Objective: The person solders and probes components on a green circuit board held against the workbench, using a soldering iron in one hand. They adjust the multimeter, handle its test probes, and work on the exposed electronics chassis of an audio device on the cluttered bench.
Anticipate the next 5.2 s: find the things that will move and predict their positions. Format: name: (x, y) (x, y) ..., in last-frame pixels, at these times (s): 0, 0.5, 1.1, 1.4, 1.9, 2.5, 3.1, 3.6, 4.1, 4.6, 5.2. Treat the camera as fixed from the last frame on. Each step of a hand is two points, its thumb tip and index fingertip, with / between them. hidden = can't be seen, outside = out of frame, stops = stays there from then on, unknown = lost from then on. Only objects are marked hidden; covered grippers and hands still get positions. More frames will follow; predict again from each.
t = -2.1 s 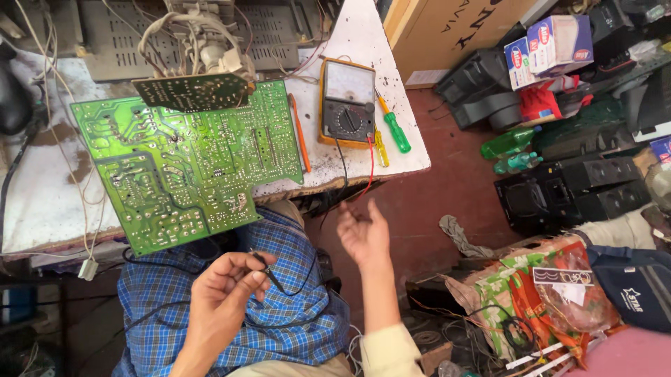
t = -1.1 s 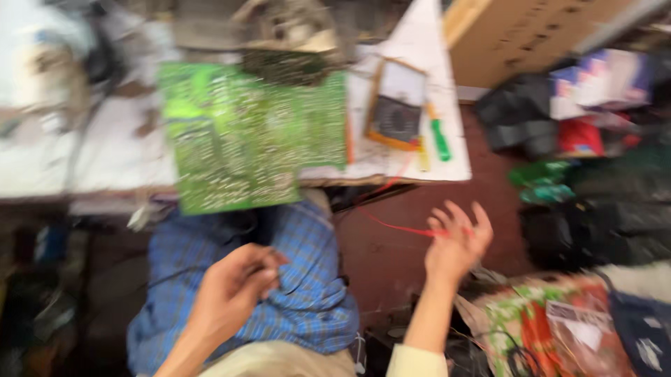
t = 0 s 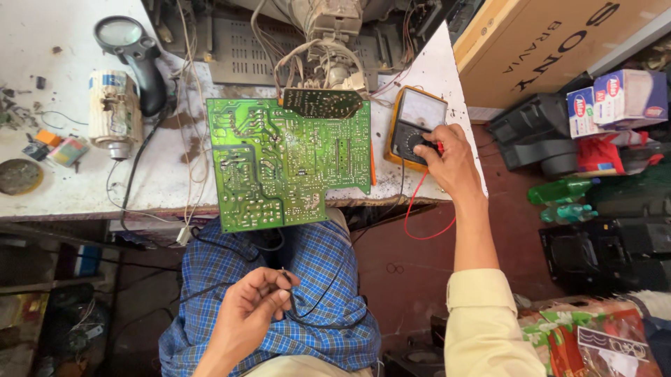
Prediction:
black multimeter probe: (290, 299) (287, 300) (297, 305) (308, 284) (325, 254) (333, 266) (320, 263) (319, 263) (321, 262) (318, 266) (314, 266)
red multimeter probe: (438, 147) (453, 156) (439, 151) (403, 230) (345, 271) (346, 273) (357, 264) (329, 272) (325, 272) stops
small black transistor: (283, 272) (278, 277) (288, 277) (300, 269) (318, 256) (322, 259) (317, 262) (314, 264) (317, 264) (313, 267) (318, 264)
left hand: (284, 293)/(287, 288) (278, 298)/(281, 291) (288, 297)/(291, 291) (309, 286)/(308, 280) (312, 258)/(313, 253) (316, 258)/(317, 253) (312, 261)/(316, 256) (305, 261)/(312, 257) (307, 263)/(311, 258) stops
right hand: (419, 147)/(428, 139) (459, 137)/(456, 139) (417, 142)/(434, 147) (393, 231)/(388, 219) (327, 274)/(323, 267) (328, 272)/(329, 267) (343, 271)/(340, 244) (331, 277)/(329, 261) (330, 278)/(326, 263) stops

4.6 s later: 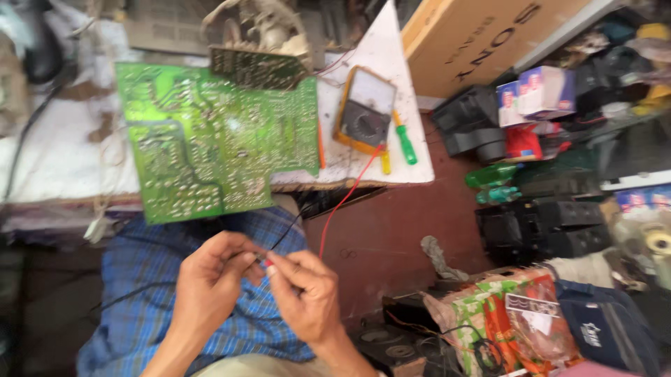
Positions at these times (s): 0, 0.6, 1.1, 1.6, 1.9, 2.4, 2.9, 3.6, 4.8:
black multimeter probe: (264, 256) (261, 257) (258, 258) (270, 250) (295, 225) (297, 228) (281, 269) (272, 270) (270, 270)
red multimeter probe: (268, 263) (270, 265) (263, 261) (284, 286) (276, 258) (273, 264) (268, 264) stops
small black transistor: (259, 258) (265, 254) (254, 256) (264, 245) (267, 254) (267, 257) (264, 254) (260, 259) (259, 257)
right hand: (275, 269)/(271, 254) (276, 272)/(272, 255) (269, 270)/(267, 253) (291, 275)/(278, 290) (283, 260)/(277, 267) (279, 268)/(273, 264) (291, 275)/(288, 259) (281, 278)/(278, 259) (276, 278)/(274, 259)

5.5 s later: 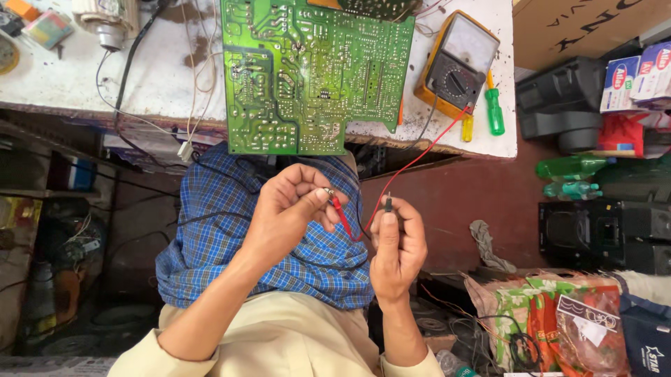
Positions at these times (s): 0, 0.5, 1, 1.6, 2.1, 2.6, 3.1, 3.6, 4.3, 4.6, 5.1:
black multimeter probe: (388, 206) (364, 213) (343, 214) (337, 211) (337, 211) (336, 213) (345, 213) (340, 211) stops
red multimeter probe: (342, 216) (342, 213) (336, 209) (351, 210) (345, 208) (343, 208) (335, 205) (351, 201) (347, 203) stops
small black transistor: (330, 193) (331, 199) (331, 205) (328, 205) (324, 206) (324, 205) (329, 201) (331, 203) (323, 204) (323, 205) (326, 197)
left hand: (324, 189)/(328, 185) (326, 195)/(326, 194) (322, 201)/(326, 200) (318, 205)/(322, 202) (315, 203)/(321, 201) (316, 202)/(322, 199) (325, 198)/(323, 195) (322, 201)/(324, 199) (313, 202)/(316, 200) (316, 202)/(318, 200) (323, 194)/(319, 190)
right hand: (389, 218)/(389, 200) (366, 219)/(365, 201) (346, 220)/(351, 201) (343, 221)/(346, 200) (340, 219)/(343, 200) (344, 220)/(348, 200) (349, 218)/(357, 201) (346, 218)/(348, 200) (340, 219)/(343, 201) (343, 218)/(345, 201) (357, 244)/(361, 245)

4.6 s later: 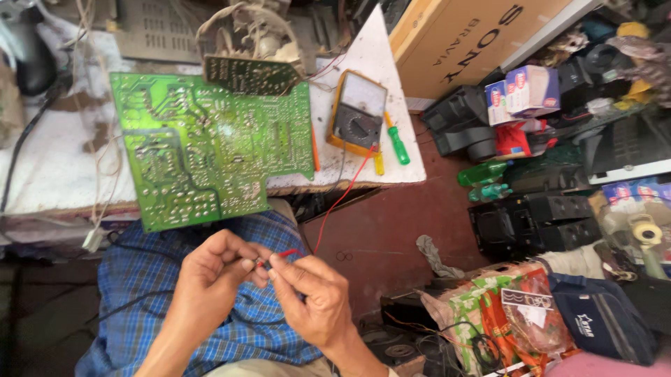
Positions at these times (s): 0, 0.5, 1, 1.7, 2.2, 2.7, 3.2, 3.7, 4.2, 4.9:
black multimeter probe: (267, 266) (271, 264) (273, 261) (280, 249) (270, 253) (272, 251) (273, 250) (274, 255) (276, 254) (322, 246)
red multimeter probe: (281, 256) (278, 261) (304, 236) (300, 257) (278, 260) (271, 260) (269, 259) (289, 251) (291, 264) (329, 252)
left hand: (251, 260)/(251, 258) (254, 253)/(249, 250) (262, 253)/(260, 251) (255, 250)/(250, 248) (258, 251)/(255, 249) (252, 255)/(250, 250) (249, 258)/(251, 253) (252, 254)/(246, 248) (259, 251)/(255, 249) (199, 266)/(203, 271)
right hand: (277, 272)/(275, 255) (292, 297)/(298, 295) (279, 268)/(277, 254) (302, 256)/(298, 241) (284, 265)/(278, 247) (281, 271)/(273, 249) (277, 269)/(271, 249) (296, 258)/(294, 257) (284, 265)/(287, 258) (322, 251)/(326, 245)

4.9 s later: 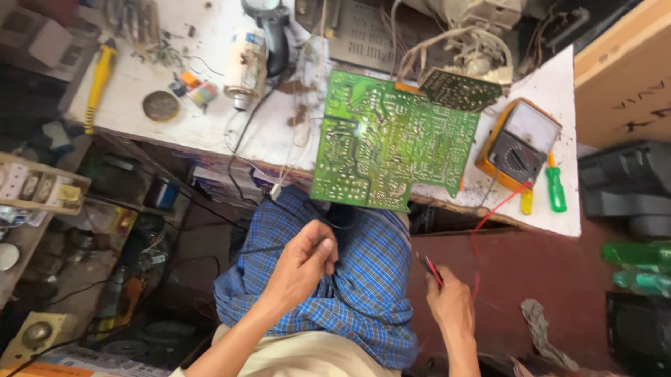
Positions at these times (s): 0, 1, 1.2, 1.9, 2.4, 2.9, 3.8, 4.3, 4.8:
yellow soldering iron: (101, 75) (101, 75) (101, 75) (325, 236) (235, 208) (108, 67) (105, 81) stops
large green circuit board: (392, 141) (392, 141) (392, 141) (392, 141) (392, 141) (392, 141) (369, 148) (407, 156) (376, 158)
left hand: (331, 243)/(332, 248) (173, 121)/(179, 108) (102, 126)/(86, 113) (346, 307)/(324, 288) (269, 244)/(272, 222) (111, 91)/(102, 84) (305, 150)/(316, 113) (373, 241)/(393, 227) (402, 246)/(407, 232)
right hand: (430, 273)/(435, 268) (423, 268)/(424, 259) (424, 260)/(426, 255) (313, 248)/(322, 236) (245, 231)/(262, 193) (366, 228)/(368, 220) (437, 177)/(437, 161) (437, 175)/(401, 153) (466, 211)/(453, 202)

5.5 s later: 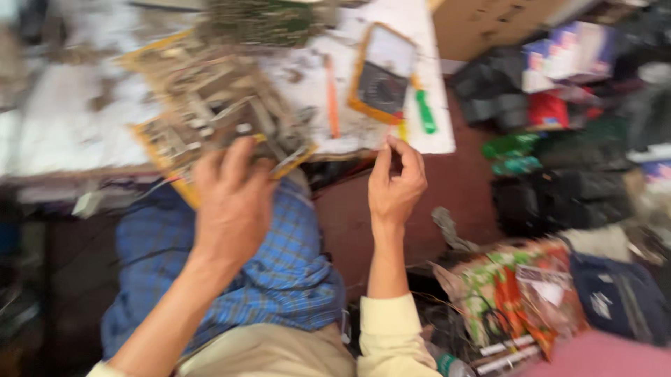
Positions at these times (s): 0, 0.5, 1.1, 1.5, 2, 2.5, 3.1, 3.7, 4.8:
green-handled screwdriver: (423, 104) (442, 103) (315, 223) (316, 220) (314, 226) (319, 214) (320, 223) stops
left hand: (271, 189)/(270, 159) (268, 175)/(266, 158) (273, 170)/(269, 157) (270, 170)/(270, 156) (270, 169)/(269, 159) (270, 169)/(268, 161) (254, 161)/(264, 156) (257, 159)/(270, 152) (259, 163)/(264, 154)
right hand: (389, 148)/(393, 141) (437, 114)/(442, 104) (312, 228)/(311, 206) (313, 225)/(310, 203) (321, 221)/(302, 221) (314, 223)/(318, 204) (322, 231)/(326, 216) (330, 220)/(309, 233) (320, 226)/(315, 230)

